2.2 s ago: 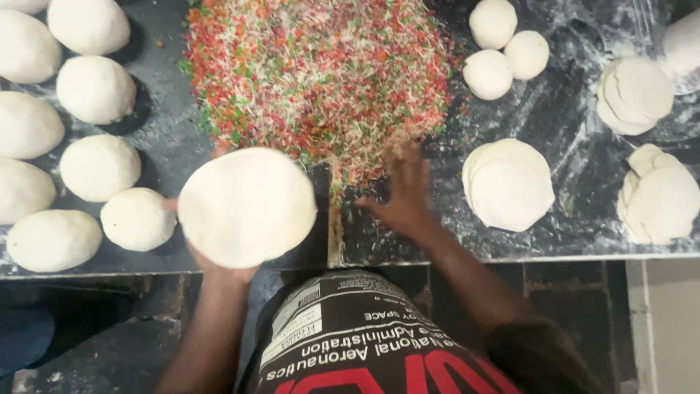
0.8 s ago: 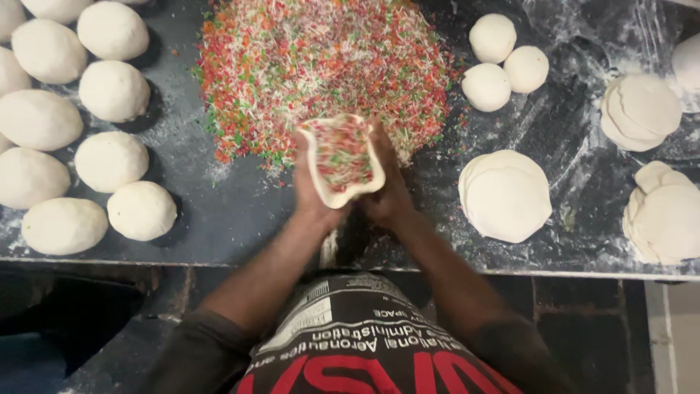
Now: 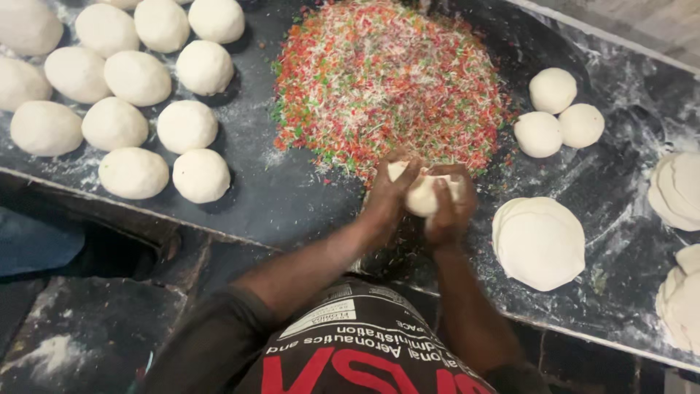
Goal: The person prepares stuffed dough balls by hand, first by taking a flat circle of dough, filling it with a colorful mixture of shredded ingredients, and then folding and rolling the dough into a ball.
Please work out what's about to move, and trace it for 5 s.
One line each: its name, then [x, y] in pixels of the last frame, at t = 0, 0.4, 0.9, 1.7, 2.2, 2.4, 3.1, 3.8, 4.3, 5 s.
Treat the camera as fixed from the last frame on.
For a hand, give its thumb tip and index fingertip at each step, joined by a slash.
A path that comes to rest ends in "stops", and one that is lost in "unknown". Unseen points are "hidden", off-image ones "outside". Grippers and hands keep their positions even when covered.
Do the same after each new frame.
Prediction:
white dough wrapper: [427, 190] [426, 196] [435, 190] [425, 187] [321, 195] [312, 197] [355, 189] hidden hidden hidden
white dough wrapper: [541, 246] [541, 246] [541, 246] [541, 246] [541, 246] [541, 246] [541, 246] [541, 246] [541, 246] [546, 222]
left hand: [407, 169]/[402, 160] [406, 164]/[419, 168] [421, 180]/[434, 167] [433, 163]/[440, 157] [325, 196]/[318, 181] [323, 188]/[313, 176] [342, 179]/[340, 162] outside unknown
right hand: [434, 181]/[427, 172] [429, 182]/[430, 167] [433, 186]/[430, 170] [431, 187]/[421, 151] [321, 196]/[328, 188] [329, 208]/[311, 189] [387, 164]/[346, 165] [403, 190]/[392, 192] [596, 219]/[610, 217] [561, 248]/[576, 258]

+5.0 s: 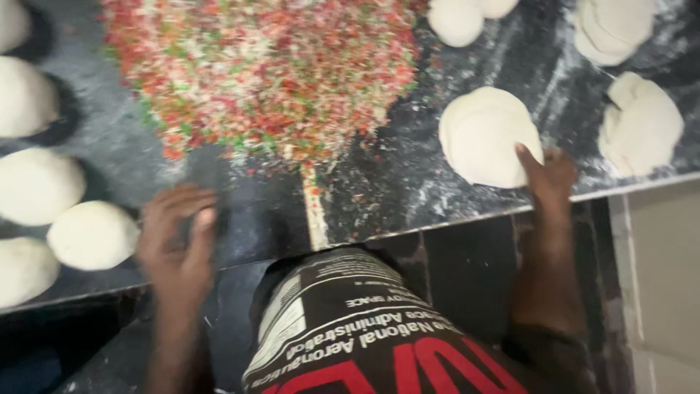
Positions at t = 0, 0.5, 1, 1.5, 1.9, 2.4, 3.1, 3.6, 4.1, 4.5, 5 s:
white dough wrapper: [492, 140] [290, 167] [165, 259] [252, 193] [295, 162] [276, 140] [304, 153] [323, 152] [337, 168] [338, 181] [328, 195]
handful of colorful shredded filling: hidden hidden hidden [311, 121] [334, 83] [279, 129] hidden hidden hidden hidden hidden
left hand: [198, 215]/[197, 212] [231, 155]/[280, 129] [70, 274]/[143, 202] [168, 184]/[234, 146] [227, 139]/[292, 118] [215, 130]/[267, 100] [294, 130]/[296, 115] [282, 119]/[332, 121] [333, 121]/[349, 125] [328, 116]/[368, 132] [362, 151]/[372, 128]
right hand: [518, 149]/[534, 154] [384, 129]/[384, 122] [315, 154]/[335, 88] [319, 144]/[314, 106] [320, 65]/[327, 46] [327, 153]/[343, 98] [313, 146]/[314, 116] [326, 144]/[327, 116] [350, 137]/[346, 119] [355, 161]/[353, 123] [362, 156]/[345, 118]

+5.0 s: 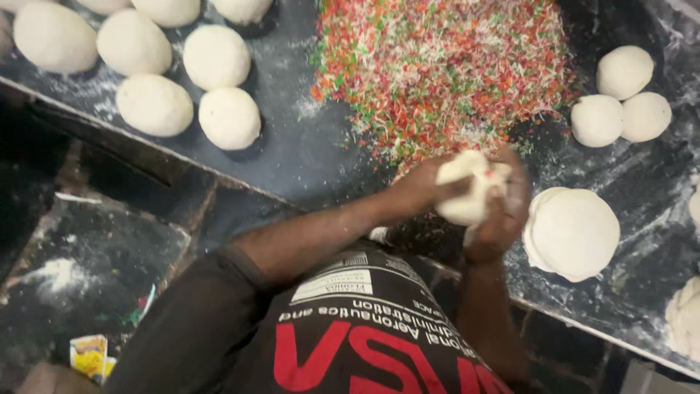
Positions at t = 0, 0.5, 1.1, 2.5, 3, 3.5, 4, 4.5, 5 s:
white dough wrapper: [470, 187] [394, 175] [334, 136] [348, 144] hidden hidden hidden hidden hidden
white dough wrapper: [574, 232] [574, 232] [574, 232] [574, 232] [574, 232] [574, 232] [574, 232] [578, 210] [310, 136]
left hand: [469, 180]/[476, 169] [405, 158]/[417, 155] [339, 127]/[334, 114] [361, 157]/[349, 107] unknown
right hand: [475, 182]/[470, 149] [407, 170]/[401, 148] [340, 155]/[333, 134] [453, 144]/[391, 152] [531, 186]/[517, 185] [605, 256]/[607, 256] [570, 245]/[579, 253] [556, 215]/[558, 213] [397, 179]/[454, 136]

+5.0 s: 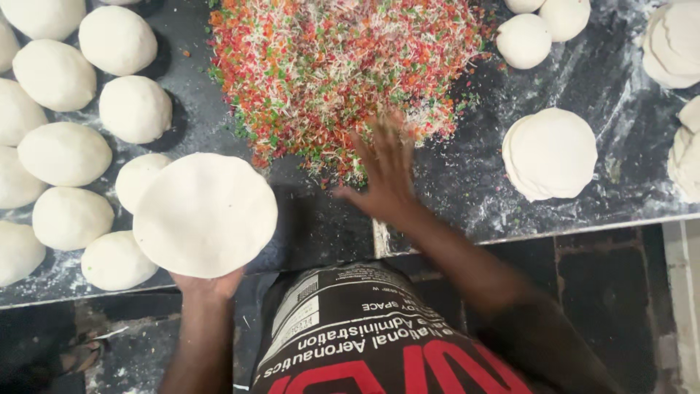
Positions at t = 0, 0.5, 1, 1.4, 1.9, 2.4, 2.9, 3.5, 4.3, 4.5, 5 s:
white dough wrapper: [206, 214] [259, 188] [305, 147] [317, 144] [337, 162] [358, 182] [368, 183] [406, 192] [306, 197] [259, 216] [242, 211]
handful of colorful shredded filling: hidden [318, 108] [315, 107] [321, 134] hidden hidden hidden hidden hidden hidden hidden
left hand: [156, 229]/[198, 191] [203, 176]/[255, 147] [265, 127]/[308, 106] [271, 122]/[318, 100] [316, 135]/[332, 124] [337, 141]/[366, 138] [368, 138]/[384, 147] [399, 155]/[410, 144] [317, 161]/[327, 140] [289, 178]/[286, 163] [263, 184]/[250, 175]
right hand: [332, 188]/[354, 124] [324, 135]/[312, 99] [306, 129]/[302, 96] [357, 160]/[371, 111] [347, 151]/[350, 125] [360, 147]/[357, 138] [384, 151]/[376, 132] [406, 180]/[403, 144] [325, 177]/[313, 156] [282, 193]/[272, 173] [271, 206]/[256, 195]

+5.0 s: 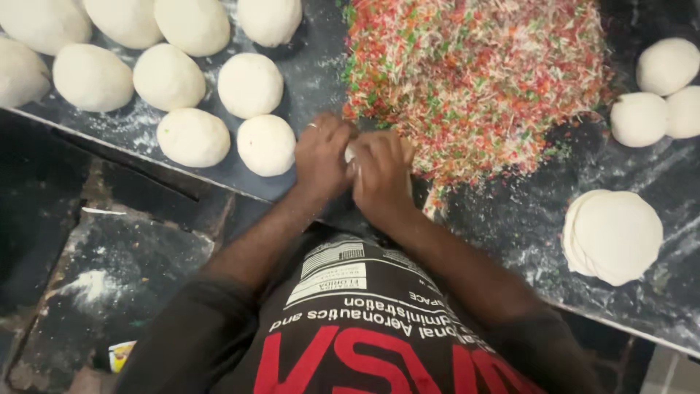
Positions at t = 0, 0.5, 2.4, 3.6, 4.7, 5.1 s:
white dough wrapper: [617, 235] [617, 235] [617, 235] [392, 126] [434, 147] [445, 156]
left hand: [360, 142]/[357, 127] [371, 130]/[361, 129] unknown
right hand: [357, 164]/[353, 148] [385, 185]/[366, 141] [682, 263]/[677, 260] [510, 189]/[539, 169] [447, 140]/[463, 110] [465, 108]/[482, 87]

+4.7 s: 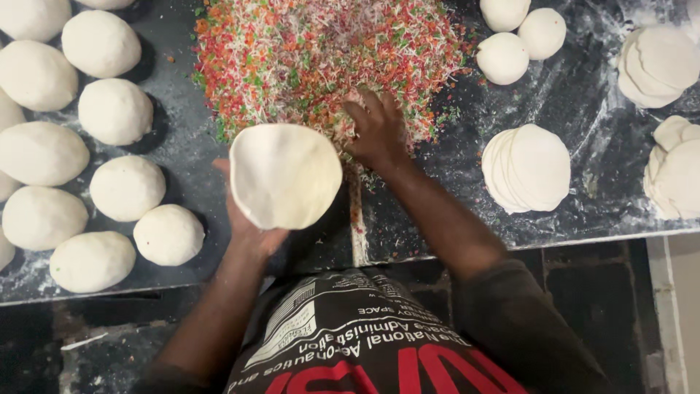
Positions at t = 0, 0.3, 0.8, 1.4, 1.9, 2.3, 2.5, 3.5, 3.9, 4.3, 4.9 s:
white dough wrapper: [284, 176] [317, 166] [308, 136] [344, 167] [361, 173] [382, 171] [414, 158] [369, 180] [319, 201] [159, 218] [307, 181]
handful of colorful shredded filling: hidden [354, 105] [302, 137] hidden hidden hidden hidden hidden hidden hidden hidden
left hand: [216, 167]/[275, 143] [256, 150]/[311, 135] [249, 130]/[299, 107] [320, 142]/[331, 140] [327, 143]/[359, 146] [361, 148]/[381, 153] [367, 147]/[385, 149] [352, 152]/[372, 157] [296, 177]/[308, 167] [169, 202]/[164, 207] [300, 182]/[291, 169]
right hand: [349, 142]/[346, 109] [338, 111]/[344, 85] [358, 146]/[362, 114] [346, 164]/[352, 151] [350, 163]/[349, 150] [368, 160]/[353, 147] [383, 158]/[377, 139] [338, 206]/[341, 162] [298, 214]/[293, 177] [271, 257]/[240, 222] [294, 188]/[296, 181]

